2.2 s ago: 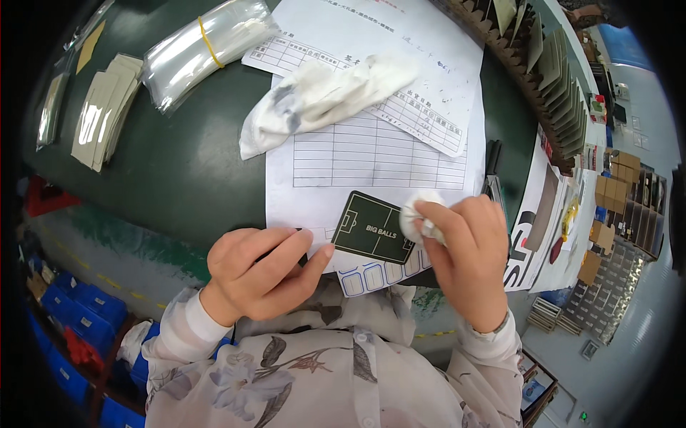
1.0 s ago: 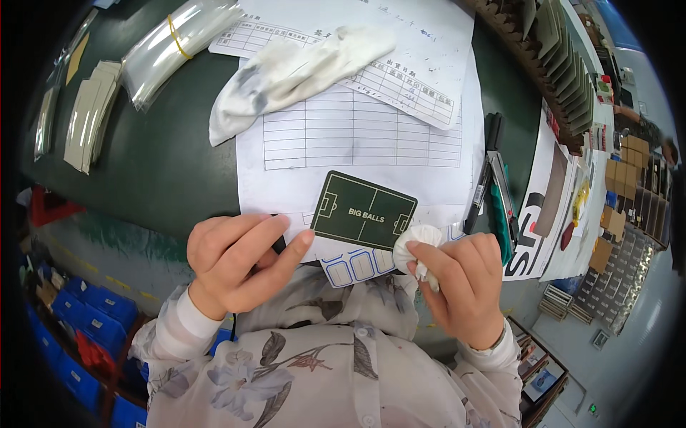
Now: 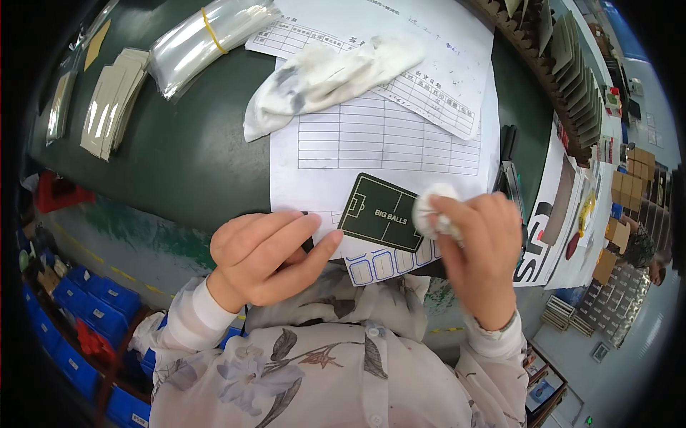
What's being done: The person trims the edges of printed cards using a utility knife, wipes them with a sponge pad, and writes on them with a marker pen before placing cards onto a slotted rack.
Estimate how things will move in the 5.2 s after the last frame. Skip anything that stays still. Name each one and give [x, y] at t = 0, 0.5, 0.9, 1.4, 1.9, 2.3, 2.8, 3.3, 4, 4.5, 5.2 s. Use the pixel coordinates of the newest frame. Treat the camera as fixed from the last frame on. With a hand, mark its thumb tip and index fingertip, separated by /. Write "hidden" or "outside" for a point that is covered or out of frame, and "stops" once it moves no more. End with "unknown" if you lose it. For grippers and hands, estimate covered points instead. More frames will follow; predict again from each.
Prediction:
green BIG BALLS card: [385, 214] [386, 214] [377, 216] [379, 218] [379, 218] [379, 218] [374, 211] [377, 212] [370, 212] [411, 239] [401, 246]
round white wiping pad: [435, 211] [473, 130] stops
black marker pen: [505, 163] [505, 163] [497, 167] [489, 310] [571, 285] [490, 269] [496, 271] [471, 294] [475, 276] [490, 278] [489, 268]
black marker cap: hidden hidden hidden [412, 306] [388, 372] hidden hidden hidden hidden hidden [325, 287]
left hand: [295, 234]/[332, 240] [348, 241]/[382, 181] [344, 244]/[365, 173] [393, 331]/[399, 293] [385, 387]/[369, 386] [341, 253]/[346, 189] [334, 247]/[333, 190] [339, 249]/[335, 190] [334, 249]/[333, 186] [371, 284]/[367, 220] [366, 276]/[368, 247]
right hand: [442, 231]/[441, 200] [490, 165]/[508, 149] [482, 213]/[501, 205] [434, 324]/[444, 306] [555, 293]/[540, 285] [443, 239]/[452, 233] [449, 243]/[457, 237] [419, 255]/[437, 253] [449, 240]/[458, 225] [456, 237]/[480, 218] [428, 254]/[460, 205]

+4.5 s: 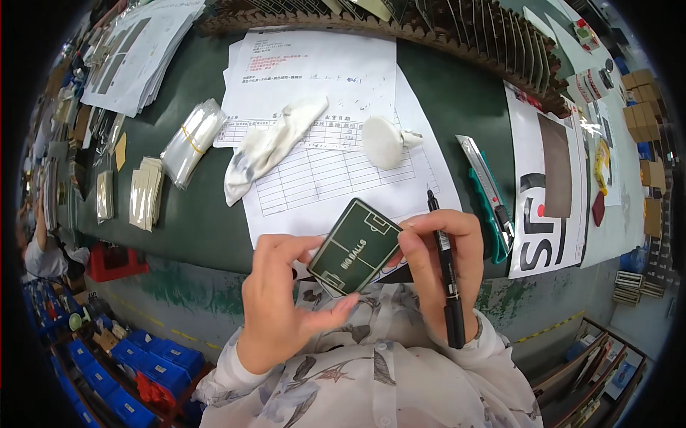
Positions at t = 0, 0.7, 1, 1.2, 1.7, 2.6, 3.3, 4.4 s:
green BIG BALLS card: [354, 249] [342, 255] [346, 255] [350, 255] [357, 254] [410, 178] [438, 120] [435, 125]
black marker pen: [447, 270] [436, 260] [444, 254] [447, 255] [443, 271] [502, 231] [499, 197] [497, 196]
black marker cap: hidden [295, 297] [299, 298] [302, 296] [322, 297] hidden hidden hidden
left hand: [347, 296]/[315, 241] [327, 286]/[327, 263] [332, 287]/[332, 264] [335, 285]/[337, 263] [353, 286]/[349, 272] [334, 146]/[347, 154] [375, 76]/[388, 84] [384, 83]/[391, 94]
right hand: [401, 239]/[416, 215] [372, 259]/[385, 209] [387, 245]/[391, 201] [392, 241]/[401, 197] [387, 262]/[399, 214] [451, 198]/[473, 152] [458, 154]/[486, 124] [462, 152]/[484, 123]

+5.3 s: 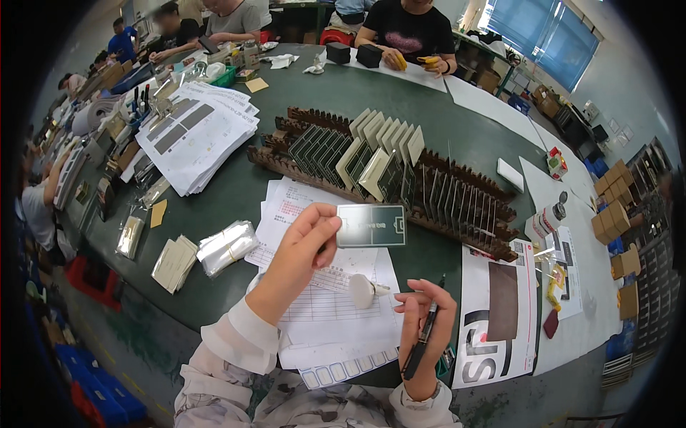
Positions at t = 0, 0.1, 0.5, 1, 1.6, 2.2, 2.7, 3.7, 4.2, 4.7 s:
green BIG BALLS card: [371, 226] [365, 211] [384, 127] [418, 94] [430, 92] [417, 87] hidden hidden hidden hidden
black marker pen: [424, 332] [416, 333] [401, 374] [388, 367] [387, 365] [391, 353] [388, 365] [438, 357] [434, 353] [421, 341]
left hand: [337, 220]/[342, 219] [328, 203]/[334, 202] [356, 117]/[356, 118] [400, 87]/[399, 91] [418, 87]/[418, 94] [407, 83]/[405, 87] [447, 107]/[444, 105] [376, 328]/[382, 320] [378, 335]/[385, 324] [381, 338]/[388, 327]
right hand: [412, 301]/[425, 283] [405, 303]/[415, 289] [391, 341]/[395, 333] [377, 363]/[378, 345] [377, 368]/[380, 347] [383, 366]/[388, 347] [380, 361]/[385, 345] [412, 331]/[405, 323] [406, 332]/[404, 333] [391, 332]/[392, 330]

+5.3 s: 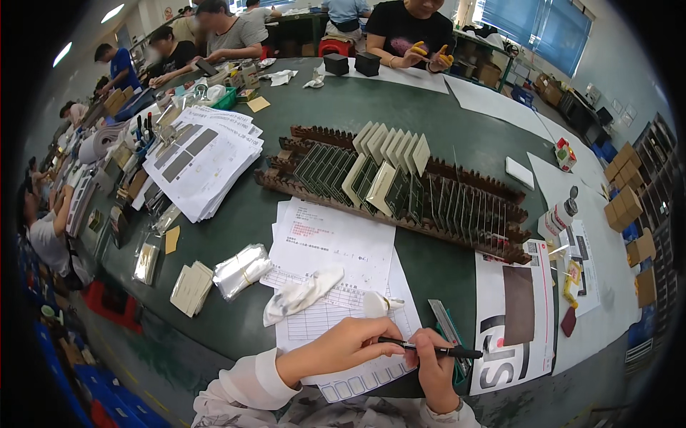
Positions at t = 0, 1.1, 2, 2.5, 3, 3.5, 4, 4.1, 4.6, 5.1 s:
black marker pen: [431, 348] [427, 357] [402, 326] [382, 318] [392, 316] stops
black marker cap: [390, 341] [387, 339] [409, 296] [397, 294] stops
beige SWITCHING POSITIONS card: hidden hidden hidden hidden hidden [419, 130] [432, 309] [433, 310] [436, 327] [429, 329]
left hand: [397, 352]/[397, 342] [400, 347]/[398, 343] [391, 327]/[396, 304] [380, 323]/[380, 316] [403, 149]/[395, 145] [408, 123]/[399, 124] [408, 313]/[406, 310] [409, 312]/[407, 309] [219, 249]/[202, 234] [270, 165]/[274, 158]
right hand: [419, 336]/[407, 353] [411, 345]/[410, 348] [410, 337]/[405, 309] [389, 342]/[389, 329] [368, 359]/[381, 363] [371, 360]/[384, 362] [410, 350]/[397, 362] [422, 352]/[406, 366] [436, 335]/[417, 342] [425, 338]/[404, 351]

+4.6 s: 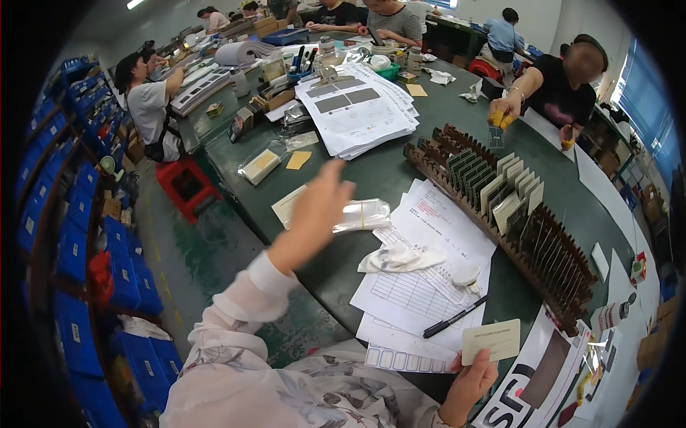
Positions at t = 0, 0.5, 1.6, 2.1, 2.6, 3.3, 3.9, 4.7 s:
beige SWITCHING POSITIONS card: [491, 342] [485, 342] [475, 350] [453, 320] [454, 325] [410, 350] [449, 342] [448, 359]
left hand: [351, 186]/[338, 167] [424, 143]/[428, 140] [463, 335]/[483, 332] [443, 292]/[453, 300] [435, 276]/[447, 283] [447, 339]/[432, 338] [424, 305]/[429, 316] [430, 341]/[438, 347]
right hand: [488, 349]/[467, 349] [479, 347]/[454, 351] [456, 358]/[459, 349] [478, 343]/[466, 337] [477, 348]/[466, 341] [439, 365]/[428, 362] [479, 356]/[466, 355] [471, 362]/[463, 356]

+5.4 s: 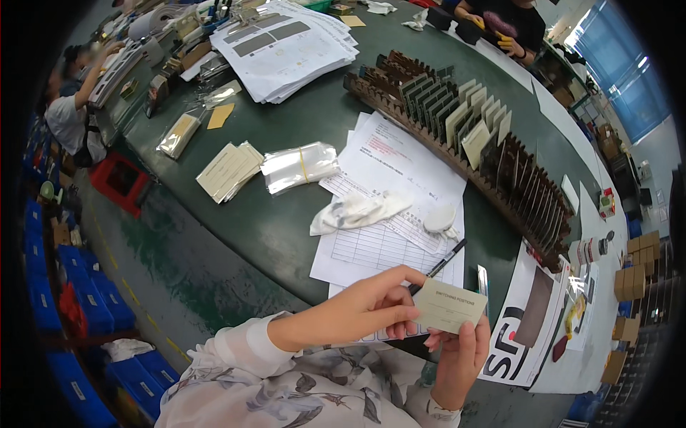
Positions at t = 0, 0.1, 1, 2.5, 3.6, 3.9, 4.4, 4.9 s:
beige SWITCHING POSITIONS card: [449, 307] [449, 308] [438, 316] [444, 325] [539, 292] [521, 339] [525, 323] [517, 359]
left hand: [417, 310]/[429, 291] [414, 315]/[430, 286] [404, 297]/[415, 276] [415, 319]/[416, 321] [448, 384]/[475, 371] [454, 382]/[476, 369] [449, 386]/[474, 373] [446, 375]/[480, 364]
right hand: [472, 322]/[460, 309] [470, 326]/[457, 312] [459, 336]/[448, 317] [452, 331]/[436, 321] [538, 308]/[542, 292] [523, 353]/[529, 336] [527, 338]/[533, 319] [516, 367]/[525, 348]

